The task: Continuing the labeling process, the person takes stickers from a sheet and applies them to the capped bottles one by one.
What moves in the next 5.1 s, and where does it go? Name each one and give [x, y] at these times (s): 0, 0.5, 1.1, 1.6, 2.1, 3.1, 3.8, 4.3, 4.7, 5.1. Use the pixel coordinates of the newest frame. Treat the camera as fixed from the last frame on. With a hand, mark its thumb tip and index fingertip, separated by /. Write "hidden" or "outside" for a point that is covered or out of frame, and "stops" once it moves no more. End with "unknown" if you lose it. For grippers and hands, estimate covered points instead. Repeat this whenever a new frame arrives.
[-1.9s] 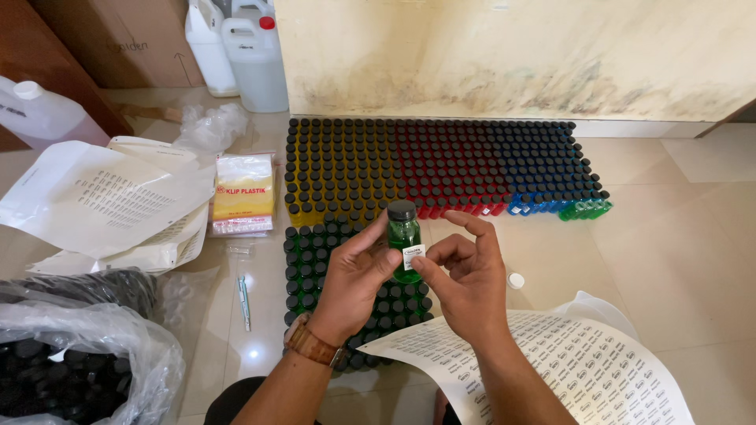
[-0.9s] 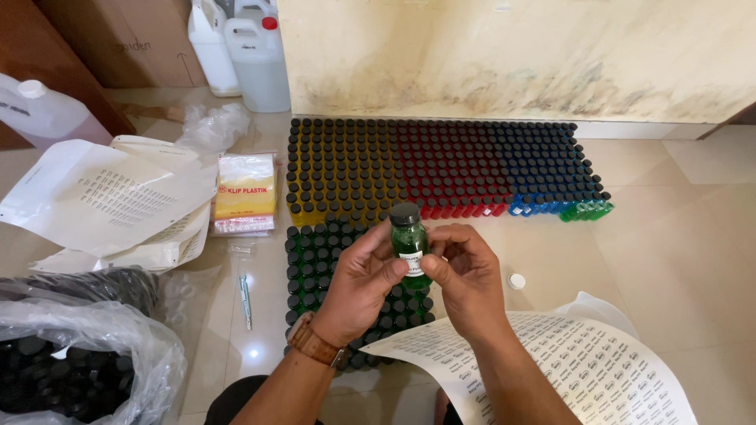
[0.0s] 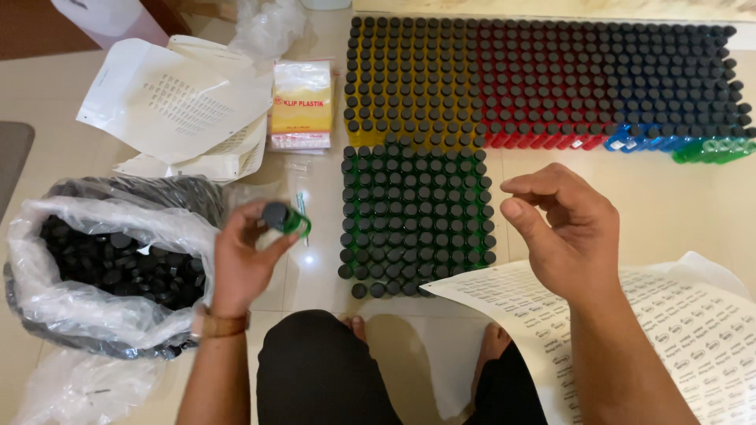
green bottle with black cap: [287, 221] [345, 305] [349, 295] stops
green bottle with black cap: [347, 272] [347, 272] [347, 272] [347, 272] [349, 269] [392, 280] [424, 265] [464, 279] [478, 291] [460, 289]
white sheet of printed stickers: [614, 336] [614, 336] [614, 336] [614, 336] [614, 336] [614, 336] [621, 307] [594, 257] [595, 264] [602, 279]
left hand: [295, 238]/[279, 208] [345, 309]/[341, 293] [347, 301]/[346, 284] [298, 269]/[296, 261] [355, 279]/[342, 266] [449, 243]/[427, 251] [453, 240]/[440, 205] [497, 229]/[500, 214] [514, 254]/[524, 239] [489, 252]/[497, 250]
right hand: [504, 203]/[508, 188] [481, 201]/[482, 191] [477, 201]/[474, 190] [463, 201]/[459, 192] [452, 193]/[447, 188] [491, 193]/[482, 193] [529, 178]/[502, 182] [520, 218]/[528, 226] [501, 269]/[525, 270] [493, 266]/[515, 261]

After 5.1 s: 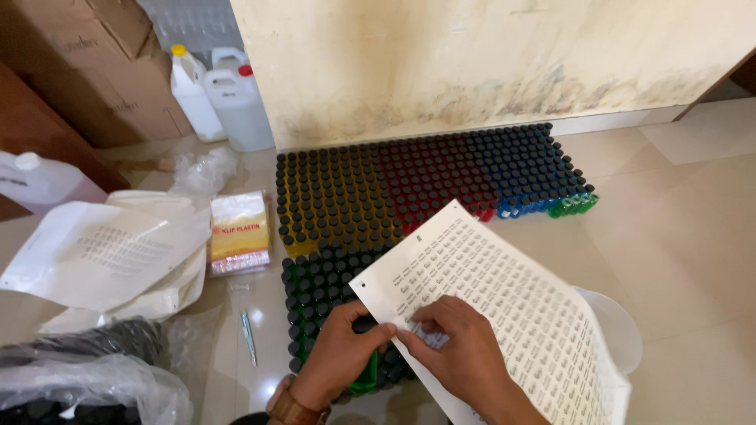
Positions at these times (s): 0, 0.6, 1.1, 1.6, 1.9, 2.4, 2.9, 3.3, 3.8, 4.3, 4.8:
green bottle with black cap: [365, 357] [369, 346] [371, 341] [369, 343] [361, 375] [374, 354] [365, 384] [365, 390] [369, 398] [385, 360] [390, 360]
white sheet of printed stickers: [496, 325] [511, 335] [513, 343] [498, 342] [500, 347] [511, 357] [505, 361] [513, 350] [535, 350] [539, 348] [542, 352]
left hand: [394, 323]/[401, 320] [398, 332]/[413, 317] [400, 329]/[409, 328] [400, 330]/[413, 316] [399, 335]/[408, 326] [406, 346]/[422, 338] [407, 342]/[412, 338] [404, 345]/[412, 341] [400, 358]/[411, 347] [414, 355]/[397, 374] [414, 354]/[394, 372]
right hand: [399, 333]/[416, 325] [403, 341]/[409, 344] [415, 328]/[418, 334] [407, 336]/[415, 333] [410, 343]/[413, 330] [420, 348]/[422, 352] [417, 349]/[419, 346] [409, 361]/[414, 340] [418, 369]/[431, 376] [419, 357]/[423, 353] [431, 353]/[430, 348]

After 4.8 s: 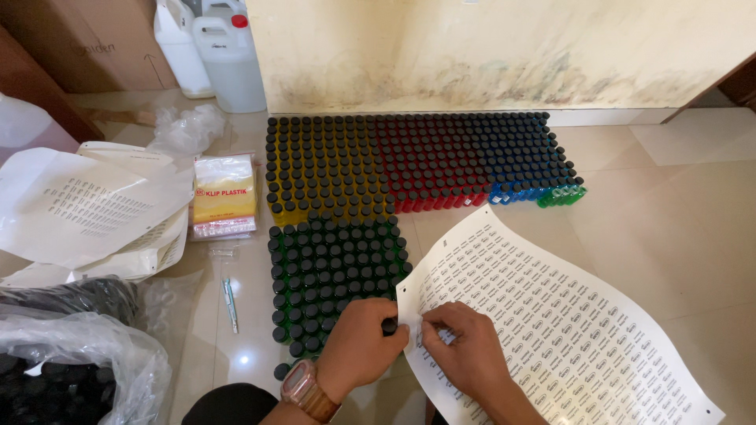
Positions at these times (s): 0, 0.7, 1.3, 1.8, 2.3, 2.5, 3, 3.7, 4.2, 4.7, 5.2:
green bottle with black cap: [389, 328] [393, 324] [405, 324] [377, 259] [382, 239] [378, 239] [381, 241] [393, 239] stops
white sheet of printed stickers: [543, 328] [522, 317] [492, 325] [522, 331] stops
small white label sticker: hidden [458, 307] [439, 210] [417, 253] [429, 253] [427, 261] [420, 268] [424, 263] [407, 257] [400, 255] [401, 254]
left hand: [407, 326]/[386, 342] [414, 322]/[423, 334] [430, 327]/[403, 339] [365, 247]/[353, 206] [357, 224]/[385, 213] [360, 228]/[388, 227] [358, 225]/[391, 209] [389, 237]/[399, 216] [376, 230]/[395, 212] stops
right hand: [423, 326]/[422, 322] [450, 312]/[448, 316] [462, 222]/[449, 213] [420, 255]/[422, 249] [432, 259]/[425, 251] [431, 264]/[427, 257] [423, 270]/[421, 257] [426, 268]/[423, 258] [408, 263]/[412, 238] [404, 259]/[428, 214] [403, 259]/[430, 215]

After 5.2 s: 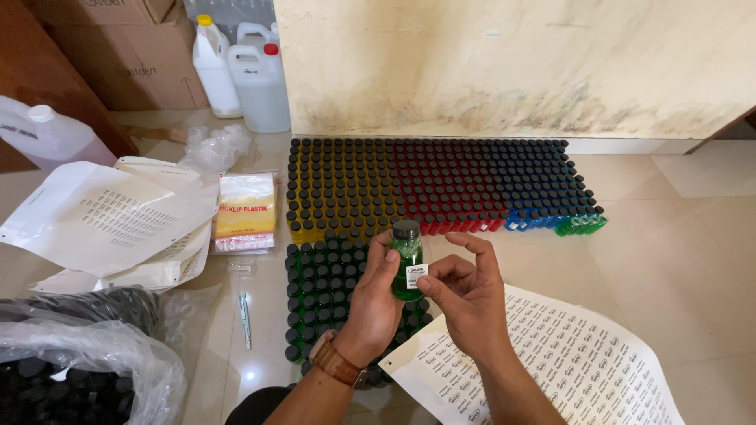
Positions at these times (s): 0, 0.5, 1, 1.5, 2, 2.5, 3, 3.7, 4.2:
green bottle with black cap: [408, 261] [409, 260] [409, 260] [407, 265] [410, 268] [407, 270] [400, 278] [263, 362] [290, 371]
small white label sticker: [417, 276] [418, 276] [419, 276] [414, 281] [418, 283] [415, 283] [414, 298] hidden hidden
left hand: [391, 248]/[409, 238] [391, 250]/[411, 234] [392, 254]/[406, 233] [384, 260]/[407, 242] [391, 263]/[407, 243] [385, 265]/[403, 240] [409, 284]/[404, 253] [271, 373]/[272, 355] [285, 388]/[290, 369]
right hand: [419, 281]/[446, 238] [420, 281]/[439, 247] [416, 283]/[433, 254] [411, 288]/[426, 265] [435, 272]/[434, 265] [408, 287]/[429, 268] [406, 308]/[423, 267] [421, 305]/[422, 271] [408, 305]/[410, 271]

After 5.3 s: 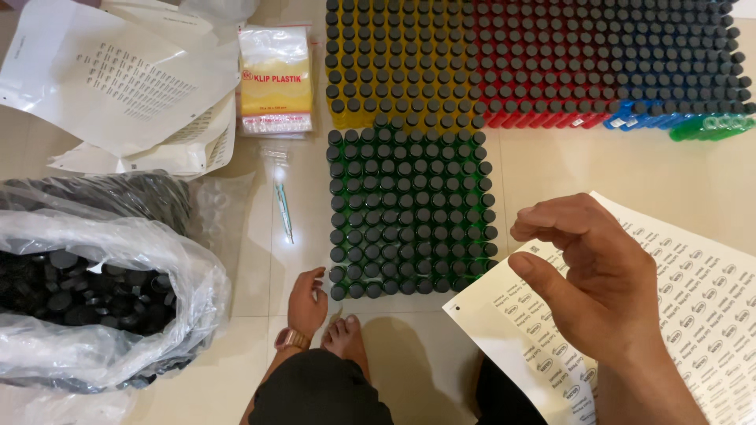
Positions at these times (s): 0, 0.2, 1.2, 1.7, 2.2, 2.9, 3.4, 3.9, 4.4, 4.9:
green bottle with black cap: [354, 273] [354, 273] [340, 256] [452, 300] [469, 285] [498, 334] [502, 338] [513, 355] [519, 309] [500, 259]
white sheet of printed stickers: [614, 325] [614, 325] [614, 325] [614, 325] [643, 325] [611, 292] [582, 344] [600, 361] [605, 341] [591, 320]
left hand: [320, 290]/[325, 268] [340, 282]/[341, 271] [331, 265]/[318, 246] [536, 276]/[492, 275] [531, 292]/[513, 255] [540, 370]/[534, 351] [565, 307]/[572, 293] [560, 311]/[563, 324] [576, 256]/[564, 240] [571, 210]/[541, 195]
right hand: [516, 261]/[530, 216] [517, 259]/[530, 216] [553, 263]/[560, 230] [640, 244]/[634, 218] outside [588, 380]/[598, 369] outside [598, 317]/[592, 328] [623, 278]/[619, 290] [591, 247]/[595, 225]

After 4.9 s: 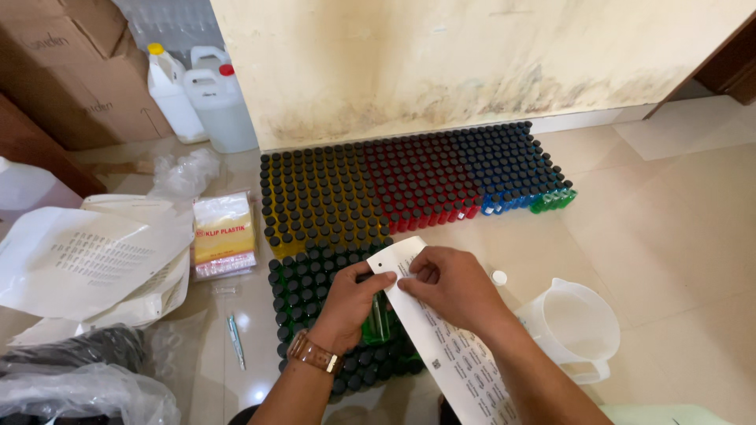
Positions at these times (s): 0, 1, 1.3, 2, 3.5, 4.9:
green bottle with black cap: [373, 313] [379, 326] [388, 328] [399, 330] [363, 302] [367, 244]
white sheet of printed stickers: [449, 342] [463, 356] [477, 354] [465, 351] [464, 364] [464, 364]
small white label sticker: hidden hidden hidden [409, 232] [409, 251] [393, 267]
left hand: [399, 269]/[392, 266] [408, 290]/[420, 285] [421, 292]/[431, 295] [429, 300]/[414, 273] [335, 246]/[357, 225] [360, 253]/[349, 221]
right hand: [408, 286]/[415, 275] [434, 285]/[429, 291] [428, 291]/[440, 287] [417, 237]/[415, 234] [405, 257]/[403, 243] [394, 269]/[394, 245]

